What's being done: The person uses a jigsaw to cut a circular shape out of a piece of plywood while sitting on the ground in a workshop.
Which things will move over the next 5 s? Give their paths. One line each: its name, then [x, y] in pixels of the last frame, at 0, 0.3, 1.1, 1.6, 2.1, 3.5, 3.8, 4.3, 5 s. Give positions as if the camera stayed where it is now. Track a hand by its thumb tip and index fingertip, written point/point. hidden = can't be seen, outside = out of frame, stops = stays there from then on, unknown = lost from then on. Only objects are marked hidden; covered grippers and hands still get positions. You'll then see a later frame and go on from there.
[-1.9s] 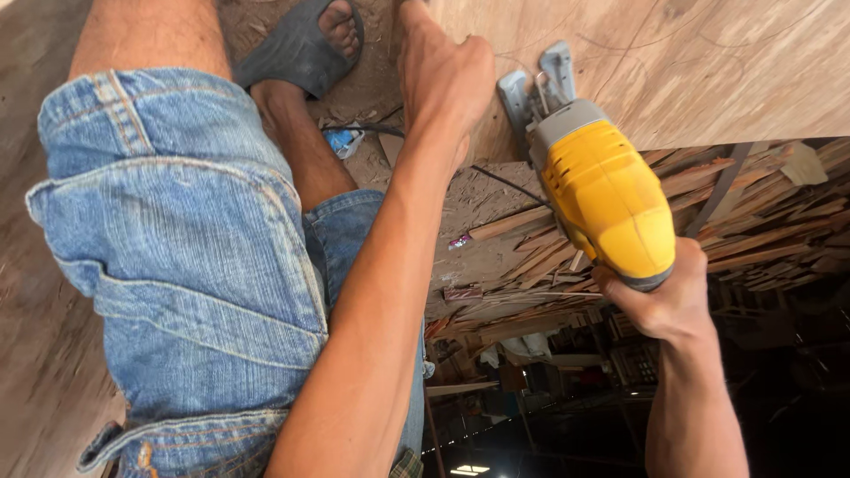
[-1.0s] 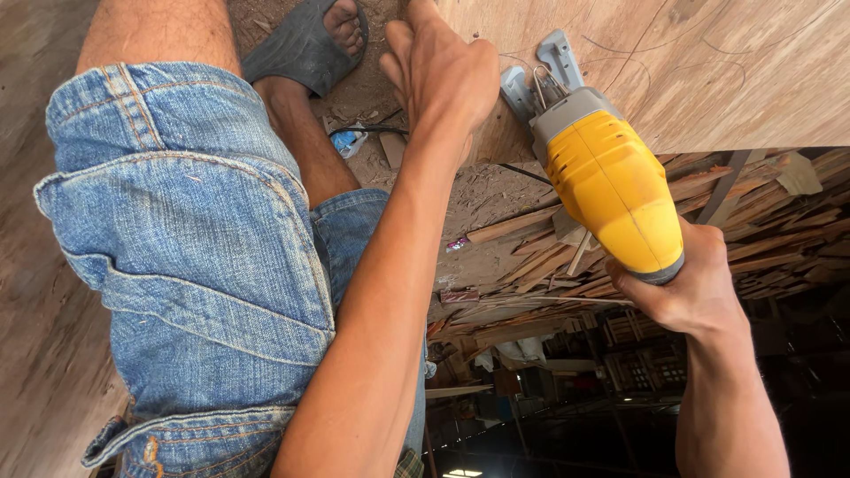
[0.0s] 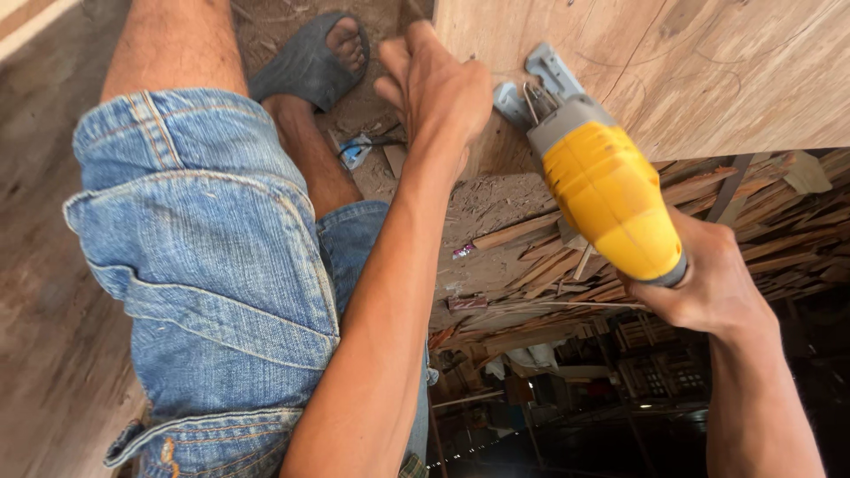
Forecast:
yellow jigsaw: [600, 183] [662, 261] [544, 373] [678, 281] [576, 128] [558, 121] [558, 108] [556, 102] [552, 97]
left hand: [468, 81]/[427, 35] [458, 63]/[425, 25] [387, 39]/[367, 15] [406, 71]/[392, 81] [407, 61]/[428, 41] [430, 97]/[452, 78] [428, 94]/[454, 76] [427, 95]/[457, 80] [431, 94]/[463, 80]
right hand: [632, 273]/[631, 233] [657, 351]/[666, 314] [537, 409]/[552, 379] [659, 356]/[680, 322] [579, 204]/[586, 186] [566, 187]/[569, 169] [569, 177]/[570, 158] [567, 174]/[570, 150] [566, 166]/[565, 150]

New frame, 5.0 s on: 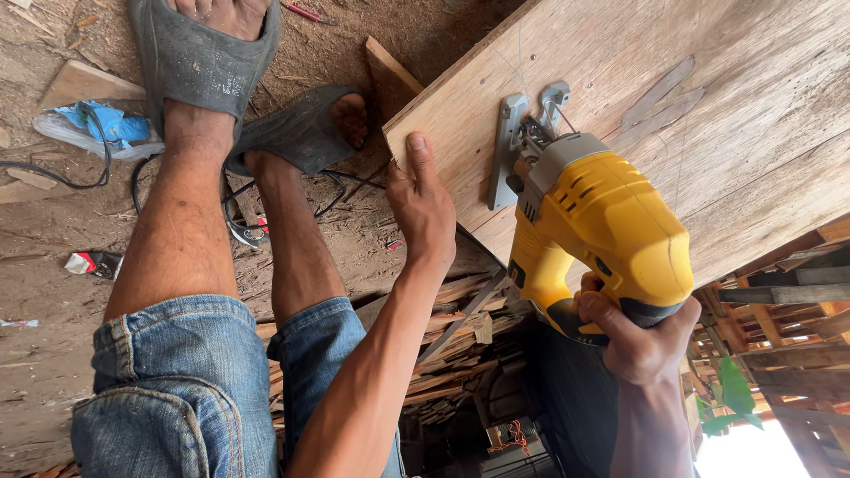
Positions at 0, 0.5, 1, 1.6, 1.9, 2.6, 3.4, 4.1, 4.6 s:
yellow jigsaw: [600, 220] [602, 214] [607, 210] [609, 203] [611, 199] [615, 190] [620, 190] [621, 183] [613, 177]
right hand: [591, 296]/[595, 278] [597, 293]/[603, 269] [605, 291]/[612, 263] [611, 286]/[617, 258] [614, 282]/[621, 257] [624, 276]/[628, 252] [624, 278]/[627, 267] [618, 263]/[622, 271] [615, 255]/[618, 274]

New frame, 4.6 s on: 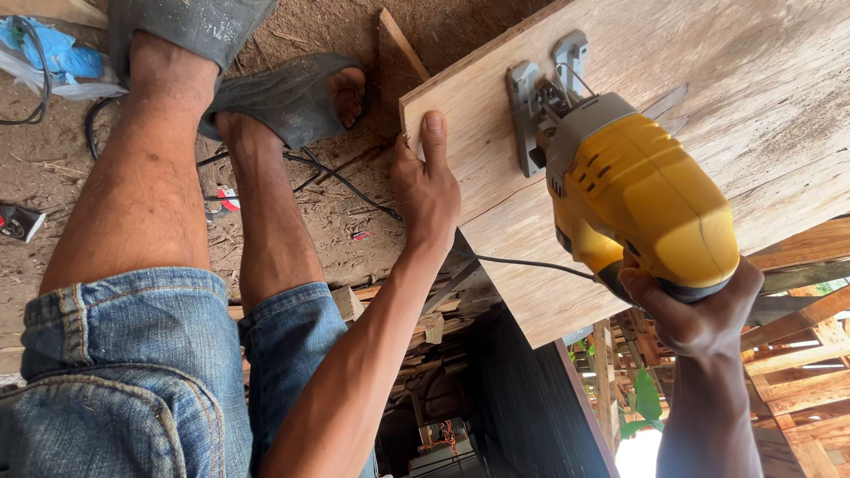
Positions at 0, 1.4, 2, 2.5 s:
yellow jigsaw: [632, 186] [637, 153] [636, 137] [642, 121]
right hand: [620, 264]/[630, 282] [636, 237]/[638, 252] [639, 222]/[633, 238] [643, 212]/[642, 220]

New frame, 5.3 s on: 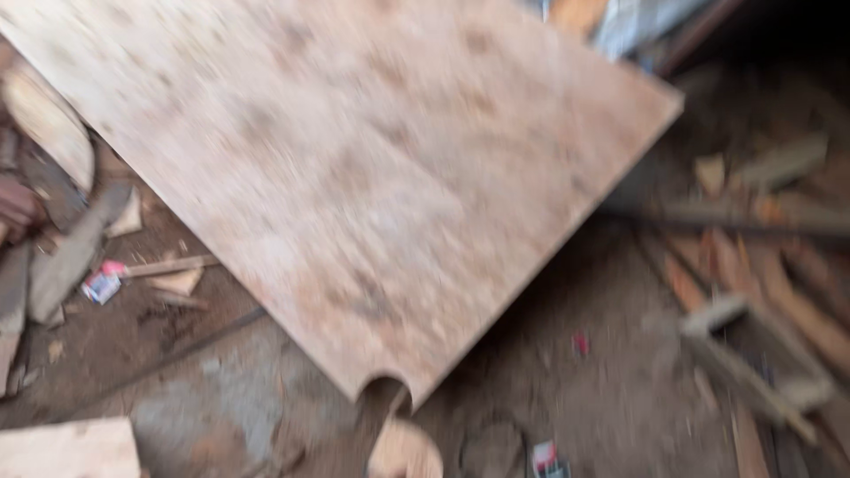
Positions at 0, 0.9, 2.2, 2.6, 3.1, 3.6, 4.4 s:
yellow jigsaw: hidden outside [481, 468] [452, 432] [438, 422] stops
rounded plywood cutout: [405, 451] [574, 365] stops
left hand: [404, 422]/[404, 429] outside [408, 419]/[407, 417] [416, 413]/[420, 411] [409, 409]/[409, 407] stops

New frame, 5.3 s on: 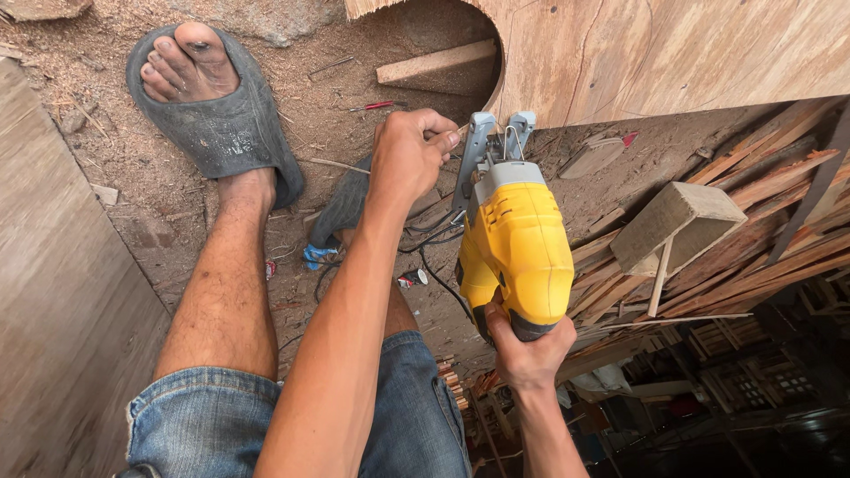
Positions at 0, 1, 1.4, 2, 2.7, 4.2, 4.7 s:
yellow jigsaw: [517, 242] [514, 234] [514, 232] [515, 229] [516, 225] [518, 218] [519, 218]
right hand: [491, 305]/[501, 294] [490, 302]/[499, 286] [491, 302]/[499, 288] [491, 300]/[499, 285] [493, 299]/[501, 284] [492, 291]/[502, 274] [492, 290]/[503, 272]

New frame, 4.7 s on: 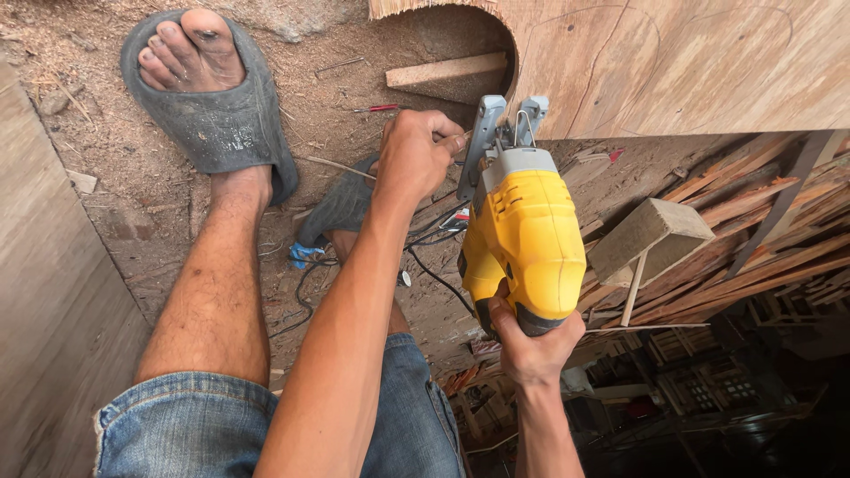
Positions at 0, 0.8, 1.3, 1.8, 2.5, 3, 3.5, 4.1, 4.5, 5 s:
yellow jigsaw: [525, 231] [527, 226] [527, 224] [529, 218] [527, 227] [534, 232] [529, 221] [536, 217] [538, 213] [539, 208]
small pointed plywood sliver: [467, 137] [466, 132] [465, 132] [465, 133] [422, 105] stops
left hand: [461, 138]/[461, 132] [461, 137]/[462, 132] [460, 136]/[461, 130] [461, 136]/[462, 130] [405, 129]/[394, 120] [433, 198]/[444, 192] [477, 290]/[484, 283] [493, 290]/[494, 280] [499, 287]/[503, 276] [500, 287]/[504, 277]
right hand: [496, 301]/[507, 284] [497, 297]/[510, 277] [497, 294]/[511, 273] [498, 290]/[510, 272] [501, 299]/[512, 284] [516, 301]/[529, 283] [511, 293]/[527, 276] [514, 288]/[530, 271] [516, 283]/[533, 267] [518, 279]/[536, 264]

